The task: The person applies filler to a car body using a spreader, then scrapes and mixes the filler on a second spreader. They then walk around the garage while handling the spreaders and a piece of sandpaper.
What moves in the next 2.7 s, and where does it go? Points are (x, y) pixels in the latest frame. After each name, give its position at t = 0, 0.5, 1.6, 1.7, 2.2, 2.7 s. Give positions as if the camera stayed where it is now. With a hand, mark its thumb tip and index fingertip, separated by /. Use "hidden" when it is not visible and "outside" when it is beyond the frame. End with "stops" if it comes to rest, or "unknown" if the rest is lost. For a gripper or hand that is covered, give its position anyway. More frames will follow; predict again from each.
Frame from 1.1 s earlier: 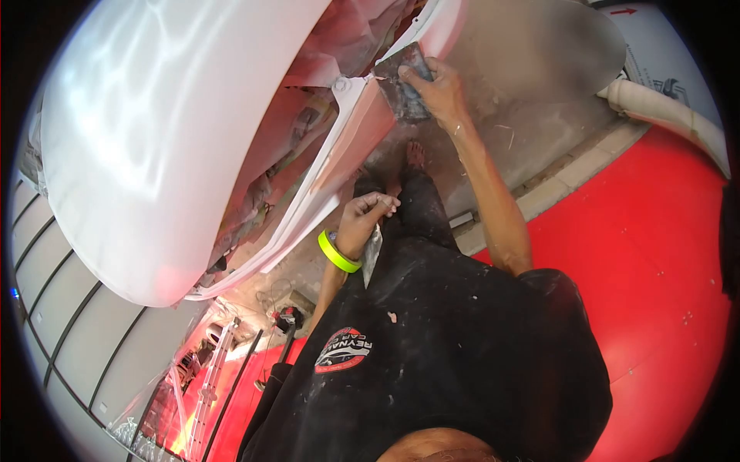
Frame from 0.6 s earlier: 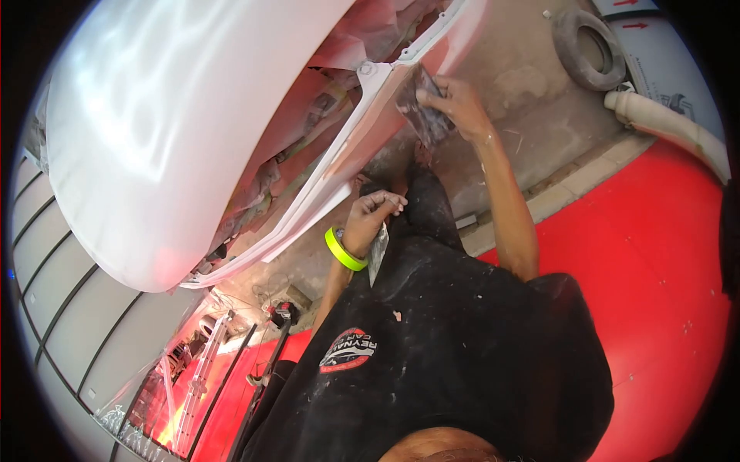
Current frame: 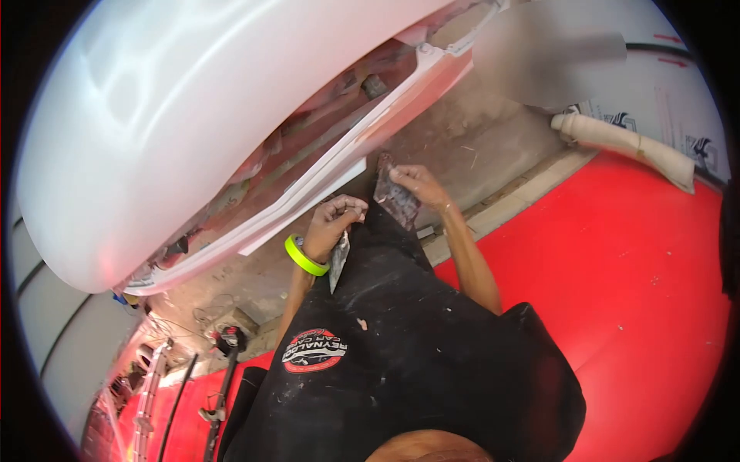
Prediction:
wide dark filler-stained spreader: (395, 195) (323, 240) (224, 319) (207, 328) (148, 322) (115, 300)
thin shiny metal spreader: (339, 260) (283, 292) (227, 362) (215, 370) (142, 360) (142, 351)
left hand: (359, 210)/(365, 209) (256, 250)/(274, 254) (199, 350)/(206, 341) (189, 357)/(194, 352) (126, 348)/(127, 344) (133, 350)/(137, 342)
right hand: (390, 176)/(387, 184) (299, 229)/(311, 234) (211, 316)/(220, 319) (195, 324)/(203, 326) (141, 317)/(148, 323) (108, 294)/(113, 298)

